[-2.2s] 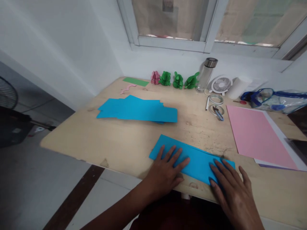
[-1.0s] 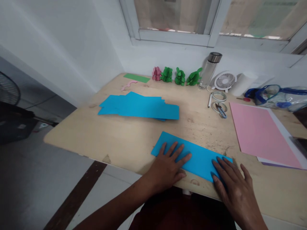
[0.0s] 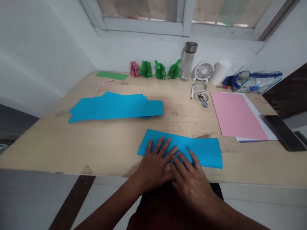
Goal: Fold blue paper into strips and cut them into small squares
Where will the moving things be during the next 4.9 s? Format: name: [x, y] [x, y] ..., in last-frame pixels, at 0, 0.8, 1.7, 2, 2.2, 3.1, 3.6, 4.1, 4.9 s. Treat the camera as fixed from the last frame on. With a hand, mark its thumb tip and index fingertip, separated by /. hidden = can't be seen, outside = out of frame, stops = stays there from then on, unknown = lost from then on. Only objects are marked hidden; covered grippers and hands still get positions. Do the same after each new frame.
folded blue paper strip: [181, 149] [180, 150] [179, 149] [180, 149] [180, 151] [182, 150] [176, 152] [113, 109] [113, 107]
left hand: [177, 174]/[178, 149] [178, 176]/[178, 148] [183, 201]/[188, 170] [163, 192]/[169, 163] [147, 184]/[152, 162] [134, 159]/[144, 153] [128, 159]/[134, 156] [50, 107]/[62, 105] [108, 115]/[116, 110]
right hand: [170, 181]/[168, 165] [209, 183]/[201, 169] [193, 182]/[188, 169] [193, 181]/[187, 168] [194, 181]/[187, 168] [193, 181]/[188, 168] [196, 172]/[191, 162] [163, 116]/[152, 109] [168, 129]/[163, 123]

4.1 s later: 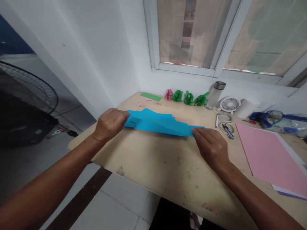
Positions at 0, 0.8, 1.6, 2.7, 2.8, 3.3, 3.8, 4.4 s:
folded blue paper strip: [161, 126] [150, 122] hidden hidden hidden hidden hidden hidden
pink paper sheet: [271, 157] [271, 157] [271, 157] [271, 157] [271, 157] [272, 154] [278, 158] [279, 157]
left hand: [125, 117]/[129, 117] [145, 127]/[150, 125] [155, 133]/[158, 129] [198, 149]/[203, 148] [214, 160]/[218, 158] [251, 169]/[254, 167] [263, 173]/[260, 173] [268, 177]/[265, 177]
right hand: [197, 139]/[190, 131] [195, 151]/[190, 144] [246, 159]/[243, 153] unknown

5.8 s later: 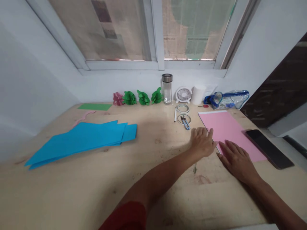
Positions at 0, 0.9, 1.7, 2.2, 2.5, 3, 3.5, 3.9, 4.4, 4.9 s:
stack of blue paper strips: [84, 139] [87, 140] [100, 140] [112, 169] [121, 172] [124, 159] [124, 105] [120, 139] [117, 127] [121, 135]
left hand: [217, 142]/[212, 130] [93, 151]/[97, 149] [88, 149]/[96, 145] [112, 162]/[123, 157] [118, 175]/[134, 156] [105, 167]/[113, 166] [94, 146]/[104, 125] [96, 154]/[100, 145] [89, 154]/[89, 142] [100, 157]/[97, 151]
right hand: [221, 155]/[220, 143] [196, 151]/[192, 138] [151, 165]/[149, 153] [126, 187]/[129, 174] [128, 190]/[128, 180] [133, 179]/[139, 163] [127, 145]/[134, 131] [126, 157]/[129, 145] [126, 151]/[130, 142] [135, 155]/[136, 146]

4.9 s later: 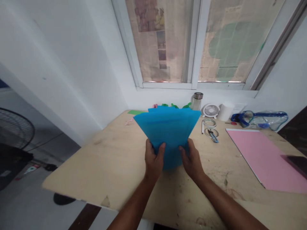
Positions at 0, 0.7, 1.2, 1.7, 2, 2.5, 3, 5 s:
stack of blue paper strips: [167, 134] [177, 147] [181, 156] [185, 163] [186, 160] [183, 160] [183, 161] hidden
left hand: [164, 144]/[159, 140] [161, 159]/[156, 152] [150, 157]/[142, 142] [156, 162]/[153, 146] [158, 156]/[156, 151] [155, 159]/[153, 152] [153, 161]/[152, 154] unknown
right hand: [180, 149]/[180, 143] [184, 146]/[178, 147] [190, 153]/[185, 155] [213, 162]/[207, 154] [213, 156]/[214, 152] [207, 163]/[209, 154] [208, 167]/[211, 168] unknown

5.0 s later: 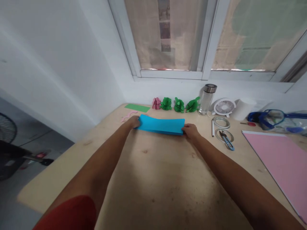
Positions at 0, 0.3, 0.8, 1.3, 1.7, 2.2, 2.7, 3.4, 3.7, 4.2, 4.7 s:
folded blue paper strip: hidden hidden [159, 124] [160, 125] [181, 162] outside [201, 204] [195, 191] [193, 190] [193, 190] [193, 192]

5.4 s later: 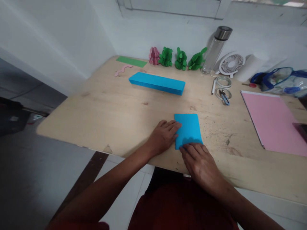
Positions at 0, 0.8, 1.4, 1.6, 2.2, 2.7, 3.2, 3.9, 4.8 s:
left hand: [177, 134]/[181, 126] [177, 138]/[181, 127] [177, 140]/[181, 125] [177, 141]/[181, 123] [175, 143]/[182, 121] [177, 142]/[181, 115] [179, 134]/[180, 116] [182, 138]/[183, 124] [182, 138]/[183, 123]
right hand: [186, 158]/[179, 149] [180, 159]/[176, 147] [179, 154]/[178, 143] [180, 143]/[178, 133] [180, 133]/[179, 128] [180, 133]/[176, 125] [181, 150]/[175, 140] [179, 165]/[175, 150] [202, 164]/[202, 150]

